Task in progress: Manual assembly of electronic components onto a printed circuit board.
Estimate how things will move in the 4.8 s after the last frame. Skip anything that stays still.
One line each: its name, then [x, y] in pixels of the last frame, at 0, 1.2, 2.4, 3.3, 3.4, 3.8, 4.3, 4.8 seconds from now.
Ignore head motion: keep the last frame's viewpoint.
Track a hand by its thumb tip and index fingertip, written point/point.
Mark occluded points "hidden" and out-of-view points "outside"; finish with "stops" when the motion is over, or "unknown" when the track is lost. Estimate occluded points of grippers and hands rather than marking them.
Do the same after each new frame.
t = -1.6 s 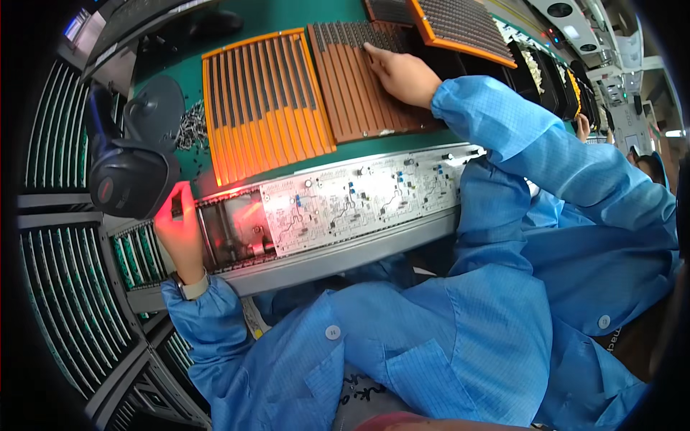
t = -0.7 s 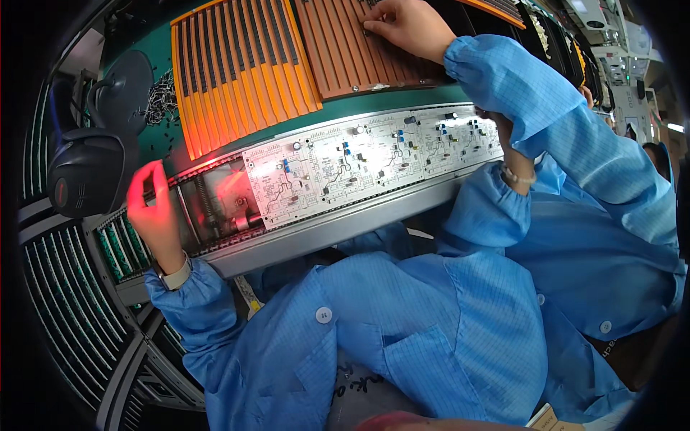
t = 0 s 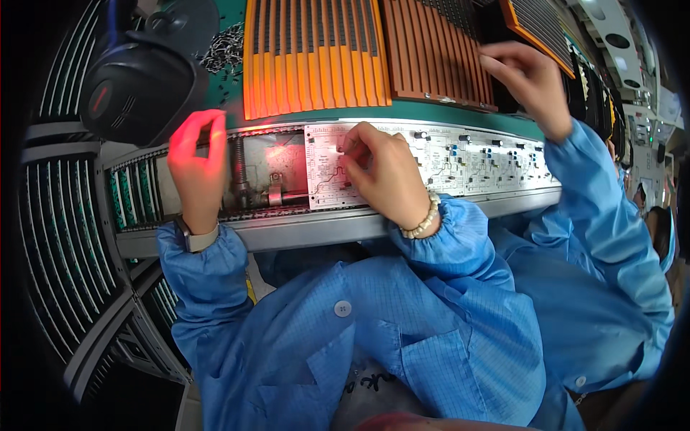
left hand: [218, 123]/[218, 114] [318, 66]/[324, 57] [316, 196]/[320, 188] [334, 222]/[333, 190] [338, 221]/[334, 189] [337, 221]/[337, 188] [329, 218]/[330, 186] [173, 302]/[176, 294]
right hand: [349, 157]/[352, 150] [440, 67]/[440, 51] [447, 35]/[446, 30] [377, 172]/[377, 159] [378, 170]/[379, 158] [380, 170]/[381, 159] [387, 187]/[381, 162] [389, 183]/[368, 168]

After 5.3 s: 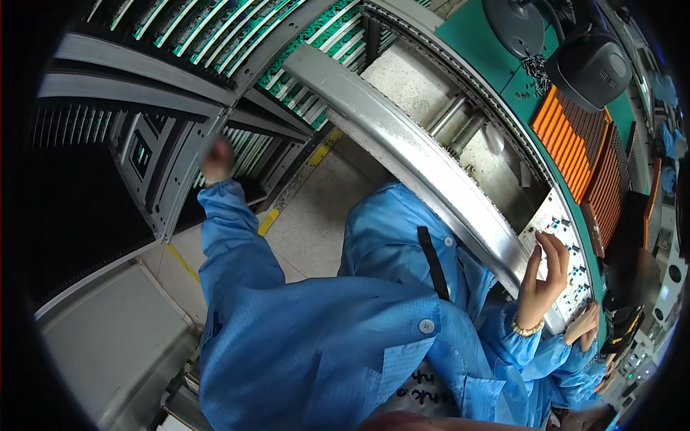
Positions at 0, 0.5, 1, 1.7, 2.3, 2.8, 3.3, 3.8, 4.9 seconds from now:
white circuit board panel with green underside: hidden [282, 204] [290, 228] [429, 66] [452, 71] [478, 86] [495, 99] [518, 123] [441, 141]
left hand: [202, 142]/[207, 137] [282, 230]/[288, 229] [344, 274]/[330, 302] [308, 34]/[338, 26] [334, 27]/[359, 23] [373, 27]/[399, 28] [402, 41]/[421, 36] [457, 72]/[472, 60] [407, 103]/[399, 76]
right hand: [540, 250]/[542, 233] [506, 259]/[506, 245] [413, 221]/[411, 163] [522, 106]/[520, 88] [535, 120]/[538, 99] [559, 143]/[559, 123] [572, 160]/[571, 140] [585, 192]/[584, 173] [495, 213]/[506, 206]

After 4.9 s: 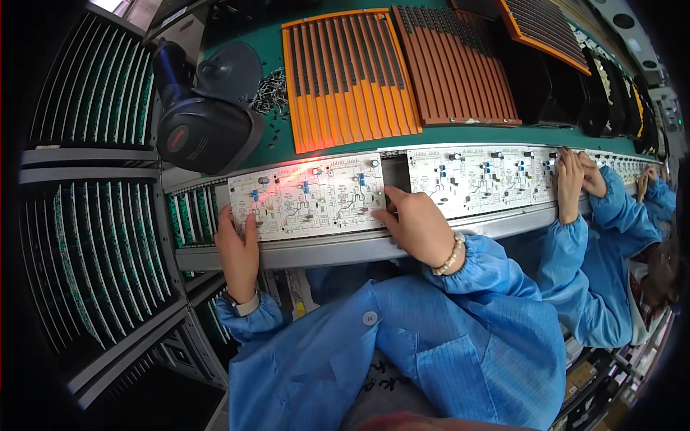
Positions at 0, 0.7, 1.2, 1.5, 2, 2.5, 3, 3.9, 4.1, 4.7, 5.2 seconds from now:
white circuit board panel with green underside: [306, 198] [349, 192] stops
small black chip: hidden hidden hidden hidden hidden hidden [494, 149] [433, 192] [435, 192] [416, 189] [416, 189]
left hand: [250, 218]/[233, 205] [343, 169]/[341, 150] [380, 110]/[393, 84] [382, 121]/[390, 103] [386, 123]/[385, 117] [336, 197]/[339, 185] [345, 216]/[346, 205] [374, 218]/[375, 211] [375, 220]/[378, 212] [378, 235]/[379, 215] [384, 232]/[382, 209]
right hand: [376, 215]/[386, 193] [462, 55]/[460, 42] [463, 54]/[460, 52] [463, 68]/[460, 67] [462, 69]/[460, 70] [467, 88]/[468, 81] [492, 158]/[496, 143] [438, 200]/[438, 188] [439, 200]/[439, 189] [423, 192]/[421, 180] [423, 191]/[421, 179]

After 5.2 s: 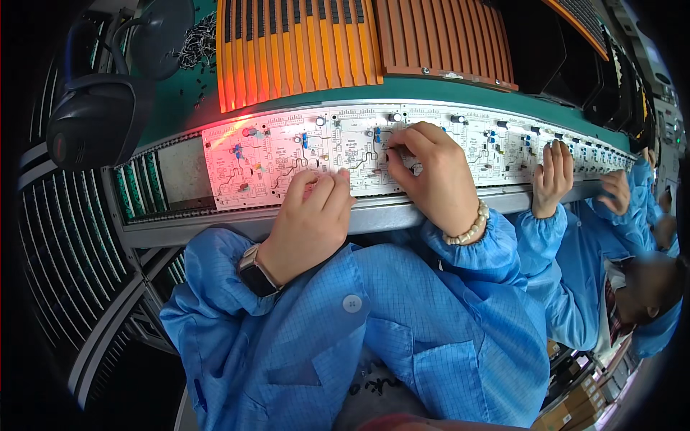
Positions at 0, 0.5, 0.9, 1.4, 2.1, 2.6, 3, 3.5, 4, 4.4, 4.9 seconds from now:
small black chip: hidden hidden hidden hidden [285, 100] [291, 184] [296, 182] hidden hidden hidden hidden
small black chip: hidden hidden hidden hidden hidden hidden [451, 55] [344, 151] [348, 151] stops
left hand: [346, 202]/[345, 176] [347, 201]/[346, 177] [308, 86]/[309, 63] [282, 69]/[290, 49] [281, 109]/[279, 100] [290, 193]/[286, 187] [296, 190]/[291, 185] [310, 210]/[303, 184] [315, 209]/[306, 184] [316, 204]/[308, 182] [315, 201]/[312, 180]
right hand: [397, 158]/[396, 143] [395, 154]/[396, 142] [397, 181]/[405, 168] [466, 16]/outside outside [469, 15]/[471, 5] [452, 61]/[454, 47] [348, 164]/[349, 152] [354, 159]/[354, 146] stops

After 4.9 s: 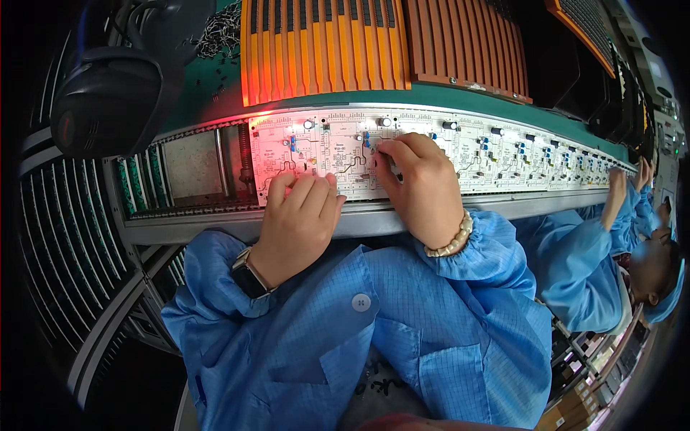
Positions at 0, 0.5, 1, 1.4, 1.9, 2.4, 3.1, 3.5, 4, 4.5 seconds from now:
left hand: [334, 203]/[333, 181] [318, 181]/[313, 163] [214, 98]/[211, 94] [240, 129]/[245, 119] [328, 168]/[332, 157] [339, 169]/[341, 159] [368, 156]/[369, 149] [376, 162]/[379, 152] [344, 148]/[345, 135] [329, 51]/[332, 37]
right hand: [380, 161]/[383, 147] [388, 189]/[386, 163] [574, 121]/[582, 113] [551, 77]/[553, 67] [564, 81]/[564, 72] [585, 115]/[586, 104] [523, 135]/[529, 128] [449, 149]/[457, 144] stops

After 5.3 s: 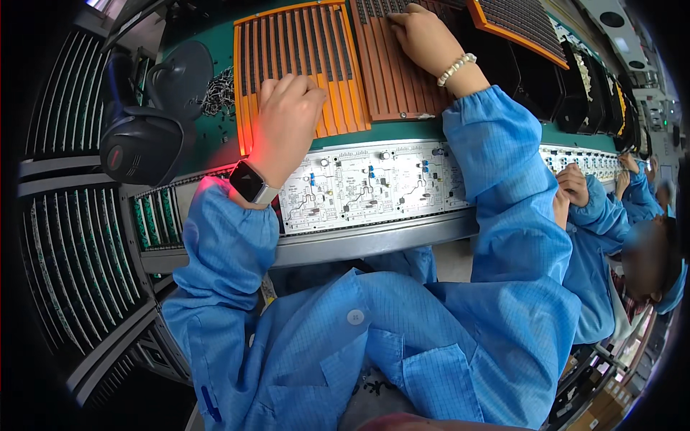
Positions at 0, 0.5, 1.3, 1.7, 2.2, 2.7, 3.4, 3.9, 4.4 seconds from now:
small black chip: hidden [272, 193] [297, 213] hidden hidden hidden hidden hidden hidden
small black chip: hidden hidden hidden [380, 141] [340, 191] [341, 191] hidden hidden hidden
left hand: [320, 103]/[322, 96] [263, 202]/[262, 189] [294, 225]/[294, 213] [298, 230]/[299, 214] [316, 247]/[305, 216] [324, 251]/[305, 217] [265, 266]/[256, 248] [200, 303]/[204, 296] [204, 309]/[205, 300]
right hand: [395, 25]/[390, 15] [399, 24]/[395, 17] [397, 34]/[396, 26] [390, 148]/[377, 133] [341, 200]/[340, 189] [347, 196]/[346, 182] [436, 166]/[427, 138] [553, 67]/[549, 55] [541, 58]/[542, 54]

